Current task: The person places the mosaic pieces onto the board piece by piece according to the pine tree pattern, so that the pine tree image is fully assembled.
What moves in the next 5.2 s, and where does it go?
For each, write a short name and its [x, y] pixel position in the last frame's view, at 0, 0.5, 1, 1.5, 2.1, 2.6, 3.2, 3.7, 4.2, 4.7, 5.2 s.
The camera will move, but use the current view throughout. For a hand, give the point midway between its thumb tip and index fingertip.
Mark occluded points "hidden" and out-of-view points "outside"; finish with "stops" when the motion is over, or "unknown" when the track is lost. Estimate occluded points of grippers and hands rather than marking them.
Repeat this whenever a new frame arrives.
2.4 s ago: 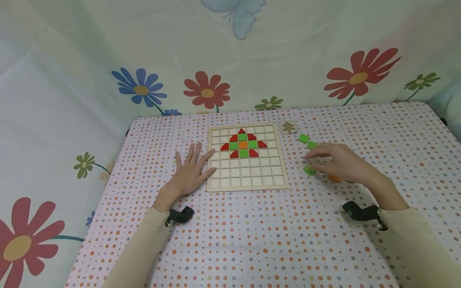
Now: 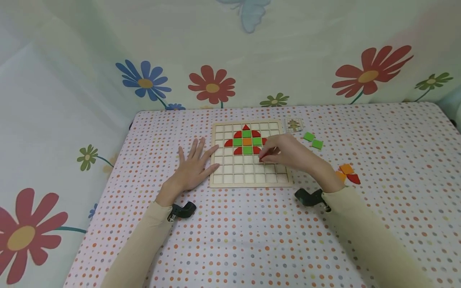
red quarter-circle tile: [261, 159] [228, 159] stops
green square tile: [314, 168] [314, 168] [314, 168] [314, 168] [314, 168] [314, 168] [314, 169] [315, 169] [305, 165] [247, 156] [237, 158]
right hand: [272, 161] [238, 158] [237, 159] [236, 160] [251, 167] [310, 170] [323, 172] [323, 172] [312, 168] [258, 157] [246, 157]

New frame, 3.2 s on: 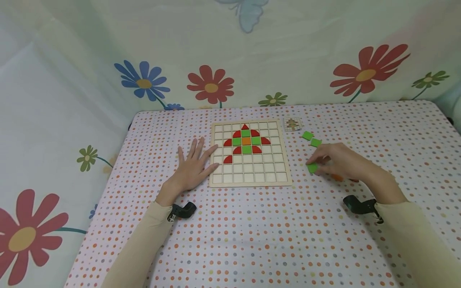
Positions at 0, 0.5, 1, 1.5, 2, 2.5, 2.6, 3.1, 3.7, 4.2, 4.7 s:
green square tile: [313, 167] [313, 168] [303, 164] [246, 156] [236, 157] stops
right hand: [321, 170] [322, 170] [311, 166] [257, 156] [245, 156] [245, 158] [244, 159] [243, 158] [248, 158] [285, 176] [344, 180]

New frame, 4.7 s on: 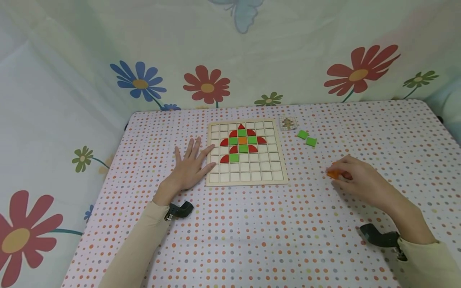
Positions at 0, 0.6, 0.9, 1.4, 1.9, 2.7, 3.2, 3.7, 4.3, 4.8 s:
orange square tile: [333, 173] [331, 171] [331, 170] [325, 168] [262, 150] [243, 157] stops
right hand: [339, 178] [338, 172] [339, 172] [330, 170] [272, 152] [251, 156] [250, 157] [251, 158] [252, 158] [262, 152]

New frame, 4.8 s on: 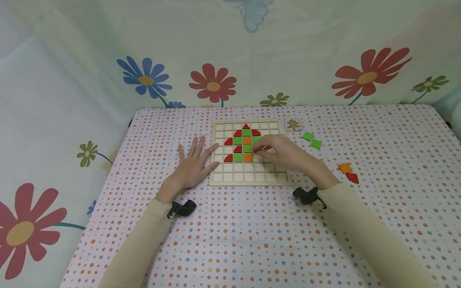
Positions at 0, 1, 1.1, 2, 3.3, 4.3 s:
green square tile: [316, 143] [317, 143] [317, 142] [318, 142] [258, 158] [259, 157]
right hand: [266, 153] [327, 141] [328, 142] [326, 143] [266, 157] [276, 157]

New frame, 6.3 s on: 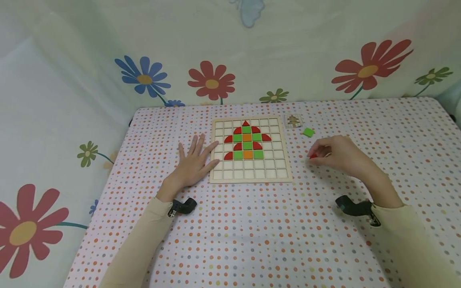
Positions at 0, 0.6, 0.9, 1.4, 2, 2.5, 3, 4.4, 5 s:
red quarter-circle tile: [313, 156] [273, 151] [272, 150] [268, 155] stops
green square tile: [308, 132] [308, 132] [308, 132] [308, 132] [308, 132] [308, 132] [308, 131] [247, 160] [248, 164]
right hand: [320, 160] [279, 155] [277, 153] [275, 152] [275, 153] [280, 154] [314, 131] [256, 159] [254, 163]

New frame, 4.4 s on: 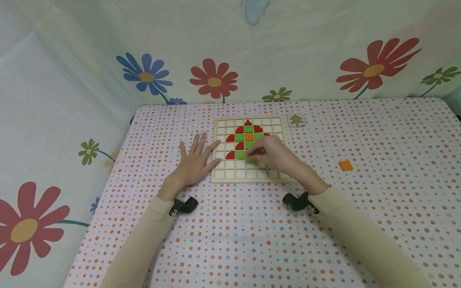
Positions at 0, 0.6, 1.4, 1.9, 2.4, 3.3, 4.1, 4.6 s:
orange square tile: [346, 166] [346, 166] [346, 166] [346, 166] [346, 166] [330, 163] [249, 173] [250, 174]
right hand: [259, 159] [257, 162] [258, 163] [276, 162] [343, 161] [336, 165] [257, 172] [257, 173]

